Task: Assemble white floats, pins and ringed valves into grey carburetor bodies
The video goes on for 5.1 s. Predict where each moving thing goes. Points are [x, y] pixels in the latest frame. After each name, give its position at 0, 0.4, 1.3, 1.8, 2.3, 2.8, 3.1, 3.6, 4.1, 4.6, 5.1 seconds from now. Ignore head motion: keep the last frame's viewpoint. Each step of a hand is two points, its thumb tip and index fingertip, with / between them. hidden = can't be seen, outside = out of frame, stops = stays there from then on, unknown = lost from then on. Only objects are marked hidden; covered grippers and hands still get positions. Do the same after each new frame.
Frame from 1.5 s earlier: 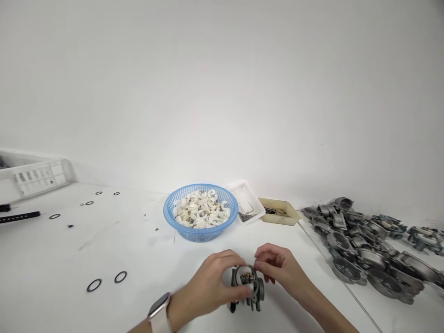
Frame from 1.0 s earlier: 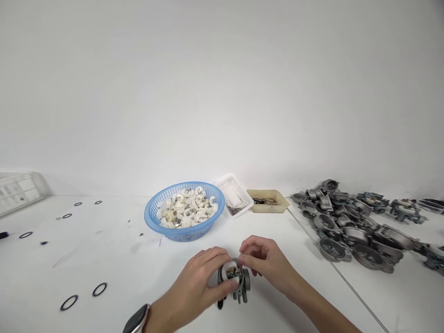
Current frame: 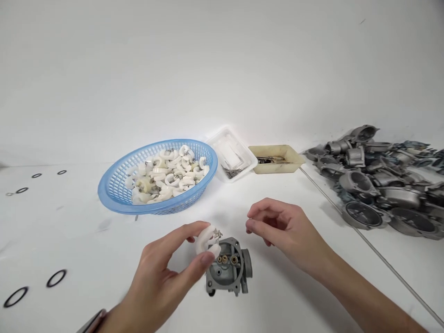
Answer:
white plastic float: [207, 240] [212, 248] [212, 249] [212, 250] [202, 232] [193, 241] [195, 242] [195, 242] [195, 242] [195, 242] hidden
grey carburetor body: [228, 266] [228, 266] [228, 266] [228, 266] [228, 266] [228, 266] [228, 266] [225, 265] [228, 272] [240, 282] [232, 301]
small metal pin: [248, 231] [247, 222] [245, 227] hidden hidden hidden hidden hidden hidden hidden hidden
left hand: [208, 248]/[207, 230] [214, 259]/[215, 232] [217, 264]/[218, 233] [213, 264]/[217, 230] [204, 242]/[207, 214] [200, 240]/[205, 212] [204, 245]/[210, 217] [201, 239]/[207, 215] [202, 233]/[207, 215] [205, 237]/[212, 221] [209, 273]/[222, 237]
right hand: [247, 220]/[249, 222] [248, 223]/[244, 215] [245, 228]/[242, 225] [246, 227]/[241, 226] [249, 231]/[240, 226] [249, 227]/[239, 224] [241, 241]/[234, 225] [233, 292]/[217, 249] [237, 288]/[215, 254] [239, 299]/[231, 255] [233, 317]/[220, 287]

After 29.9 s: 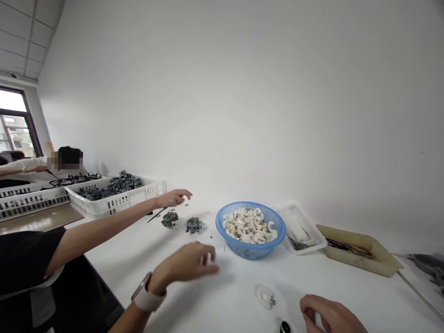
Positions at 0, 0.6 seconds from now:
left hand: [216, 268]/[214, 267] [196, 224]/[193, 219]

